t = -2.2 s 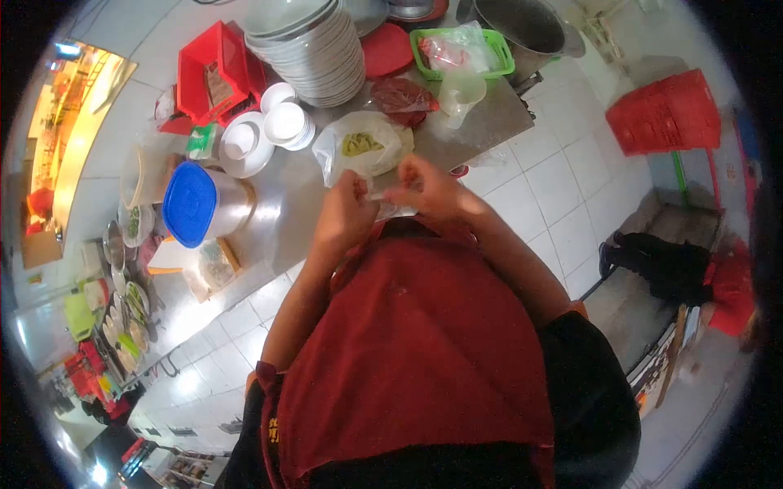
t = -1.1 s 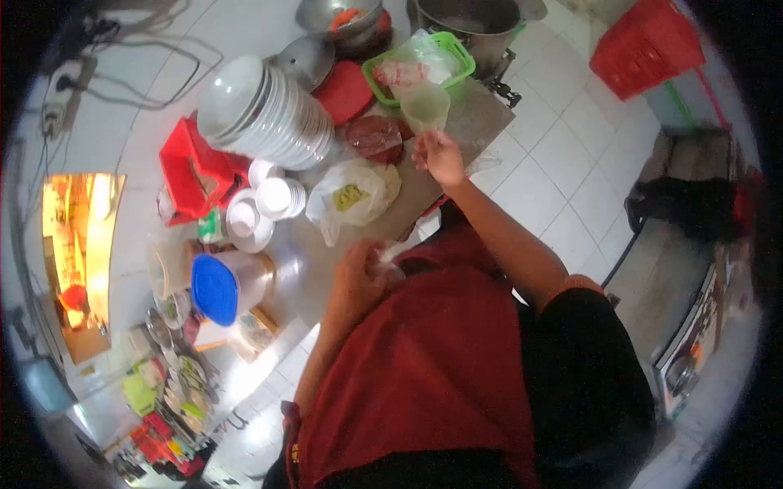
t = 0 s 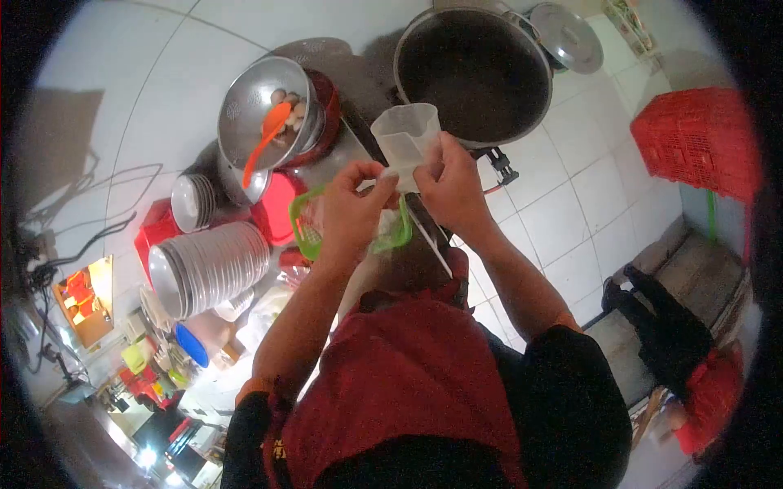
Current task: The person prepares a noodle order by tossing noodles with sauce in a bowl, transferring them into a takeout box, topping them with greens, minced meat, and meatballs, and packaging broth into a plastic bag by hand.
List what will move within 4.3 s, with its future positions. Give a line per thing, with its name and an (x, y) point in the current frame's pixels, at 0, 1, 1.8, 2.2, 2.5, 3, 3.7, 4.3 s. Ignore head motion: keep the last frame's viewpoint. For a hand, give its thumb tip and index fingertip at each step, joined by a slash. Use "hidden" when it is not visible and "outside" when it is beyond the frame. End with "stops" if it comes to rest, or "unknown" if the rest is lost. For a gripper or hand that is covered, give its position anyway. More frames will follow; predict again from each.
translucent plastic measuring cup: (406, 137) hidden (442, 64) (395, 244) (377, 301) (370, 309) (361, 320) (374, 297)
small clear plastic bag: (389, 186) (334, 163) (306, 216) (293, 275) (296, 304) (310, 340) (315, 333) (313, 333)
left hand: (393, 178)/(387, 175) (330, 181)/(340, 163) (297, 210)/(297, 197) (279, 271)/(281, 257) (289, 301)/(280, 291) (306, 340)/(297, 329) (297, 336)/(305, 333) (302, 328)/(306, 321)
right hand: (423, 163)/(433, 153) (469, 89)/(472, 89) (488, 71)/(483, 79) (447, 239)/(452, 247) (414, 300)/(413, 301) (317, 347)/(327, 336) (321, 328)/(327, 319) (396, 309)/(398, 304)

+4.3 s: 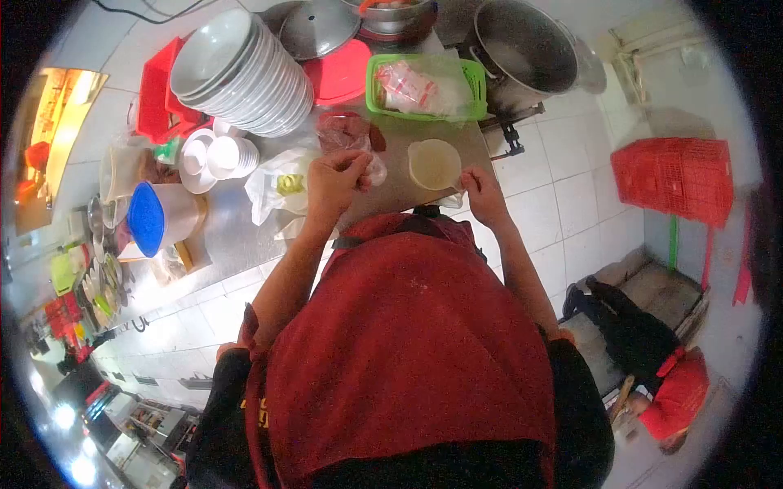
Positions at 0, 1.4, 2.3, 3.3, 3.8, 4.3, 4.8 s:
translucent plastic measuring cup: (434, 165) (473, 166) (475, 161) (466, 159) (462, 158) (460, 154) (447, 160)
small clear plastic bag: (373, 170) (436, 162) (440, 161) (434, 161) (429, 160) (403, 152) (403, 149)
left hand: (367, 154)/(368, 155) (436, 144)/(430, 144) (443, 144)/(436, 141) (433, 148)/(429, 146) (425, 149)/(421, 147) (391, 140)/(391, 138) (394, 141)/(392, 138)
right hand: (465, 173)/(463, 174) (502, 170)/(505, 176) (507, 173)/(507, 168) (493, 165)/(496, 165) (481, 162)/(494, 163) (494, 162)/(491, 164) (482, 164)/(477, 163)

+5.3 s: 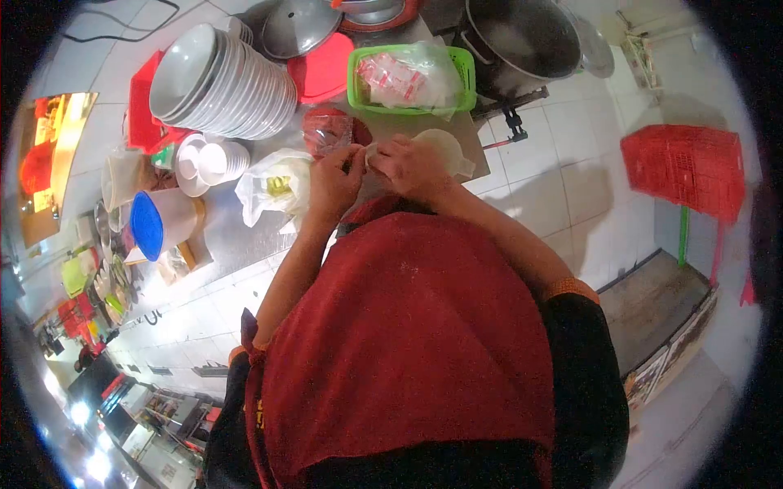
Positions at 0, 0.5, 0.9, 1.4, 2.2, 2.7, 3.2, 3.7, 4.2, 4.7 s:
translucent plastic measuring cup: (443, 152) (443, 152) (432, 151) (424, 151) (419, 158) (420, 154) (428, 147) (402, 163) (367, 186) (367, 186)
small clear plastic bag: (369, 156) (380, 158) (383, 156) (386, 157) (389, 159) (386, 156) (344, 148) (212, 220) (179, 289) (196, 253)
left hand: (365, 149)/(363, 148) (368, 154)/(366, 152) (370, 151)/(368, 148) (375, 150)/(374, 146) (380, 150)/(379, 147) (374, 149)/(373, 146) (318, 144)/(322, 143) (169, 216)/(179, 211) (160, 290)/(163, 287) (183, 249)/(187, 251)
right hand: (378, 170)/(376, 160) (470, 143)/(474, 139) (470, 155)/(468, 155) (457, 145)/(462, 147) (436, 159)/(451, 155) (441, 157)/(459, 150) (461, 148)/(461, 145) (203, 204)/(205, 185) (170, 271)/(177, 261) (200, 255)/(191, 243)

